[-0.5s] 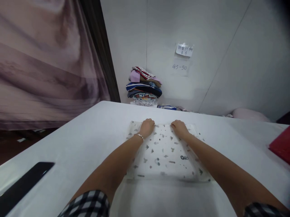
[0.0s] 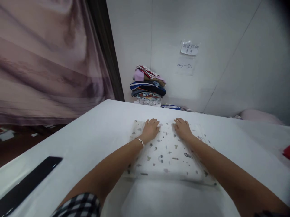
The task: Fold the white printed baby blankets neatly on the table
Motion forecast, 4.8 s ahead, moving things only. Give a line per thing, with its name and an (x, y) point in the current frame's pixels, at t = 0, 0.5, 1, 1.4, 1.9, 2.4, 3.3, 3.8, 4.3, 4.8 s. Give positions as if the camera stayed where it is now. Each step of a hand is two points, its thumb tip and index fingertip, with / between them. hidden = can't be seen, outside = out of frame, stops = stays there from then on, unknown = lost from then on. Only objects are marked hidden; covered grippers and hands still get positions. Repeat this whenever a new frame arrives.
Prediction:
white printed baby blanket: (166, 147) (168, 149) (169, 146) (169, 146) (159, 174) (161, 182) (158, 182) stops
left hand: (158, 127)/(159, 123) (154, 131)/(150, 124) (147, 143)/(146, 134) (132, 149)/(125, 146) (112, 166)/(105, 160) (101, 174)/(99, 167) (101, 177)/(101, 172) stops
right hand: (174, 126)/(173, 122) (175, 133)/(175, 127) (198, 137)/(197, 132) (221, 162)/(220, 158) outside/(228, 205) outside outside outside outside outside

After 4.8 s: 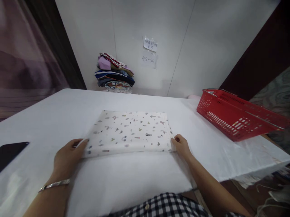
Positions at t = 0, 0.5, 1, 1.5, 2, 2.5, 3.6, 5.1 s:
left hand: (88, 140)/(84, 142) (87, 140)/(84, 142) (87, 139)/(85, 142) (87, 140)/(85, 142) (87, 140)/(84, 142) (86, 140)/(84, 142) (83, 142)/(85, 144) (79, 143)/(83, 145)
right hand: (172, 139)/(174, 141) (169, 132)/(170, 129) (167, 129)/(169, 125) (168, 127)/(168, 128) (167, 124)/(167, 125) (164, 120)/(166, 121) (152, 124)/(153, 119) (116, 149)/(114, 139)

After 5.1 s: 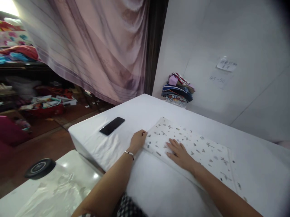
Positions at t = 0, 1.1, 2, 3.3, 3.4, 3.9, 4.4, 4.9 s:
white printed baby blanket: (189, 152) (187, 149) stops
left hand: (146, 133)/(147, 136) (149, 132)/(146, 133) (160, 140)/(156, 135) (244, 210)/(227, 198) (240, 205)/(227, 197) (249, 210)/(230, 199) (254, 213)/(240, 201) (252, 208)/(238, 192)
right hand: (168, 154)/(167, 144) (251, 209)/(247, 197) (249, 199)/(244, 191) (235, 173)/(235, 166) (236, 173)/(235, 166) (235, 173)/(235, 165) stops

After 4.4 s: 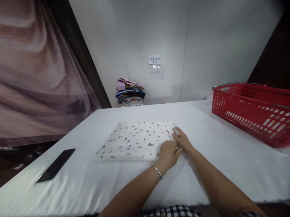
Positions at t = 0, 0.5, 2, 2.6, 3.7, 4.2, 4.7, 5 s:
white printed baby blanket: (140, 140) (141, 141) (144, 144) (143, 145) (148, 149) stops
left hand: (181, 151)/(177, 149) (178, 149)/(175, 145) (103, 148)/(99, 148) (100, 148)/(99, 149) (108, 176)/(108, 173) (106, 178)/(107, 175) (108, 177)/(108, 175) (107, 177)/(108, 173)
right hand: (173, 134)/(174, 127) (174, 134)/(174, 129) (174, 143)/(181, 138) (173, 150)/(179, 146) (153, 157)/(152, 146) (147, 164)/(145, 153) (147, 163)/(145, 153) (139, 157)/(139, 148)

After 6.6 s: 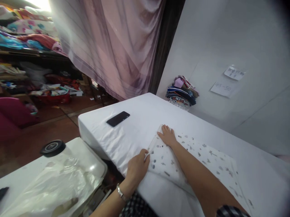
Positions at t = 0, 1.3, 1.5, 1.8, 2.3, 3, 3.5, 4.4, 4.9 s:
white printed baby blanket: (193, 165) (187, 161) (186, 159) (187, 159) (186, 159) (192, 161) (193, 162) (195, 167) (195, 167)
left hand: (147, 156)/(147, 154) (149, 153)/(147, 153) (148, 153)/(146, 153) (149, 153)/(146, 152) (149, 152)/(146, 152) (153, 152)/(148, 147) (153, 151)/(150, 146) (156, 149)/(150, 142) (166, 154)/(162, 144)
right hand: (158, 132)/(162, 126) (182, 141)/(185, 135) (189, 144)/(193, 138) (195, 145)/(199, 141) (211, 153)/(216, 149) outside outside outside/(254, 205) (218, 198)/(219, 183)

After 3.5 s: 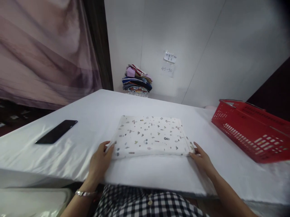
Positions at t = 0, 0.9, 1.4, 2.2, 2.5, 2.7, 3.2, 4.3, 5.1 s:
left hand: (113, 145)/(110, 142) (114, 142)/(109, 138) (128, 141)/(124, 135) (127, 116)/(123, 118) (125, 116)/(122, 117) (126, 114)/(124, 116) (126, 113)/(125, 116) (126, 112)/(125, 114) (126, 114)/(123, 114)
right hand: (190, 151)/(194, 143) (189, 149)/(188, 140) (173, 148)/(173, 139) (177, 120)/(181, 120) (176, 119)/(178, 120) (176, 117)/(176, 120) (175, 119)/(175, 120) (176, 118)/(177, 115) (178, 117)/(178, 118)

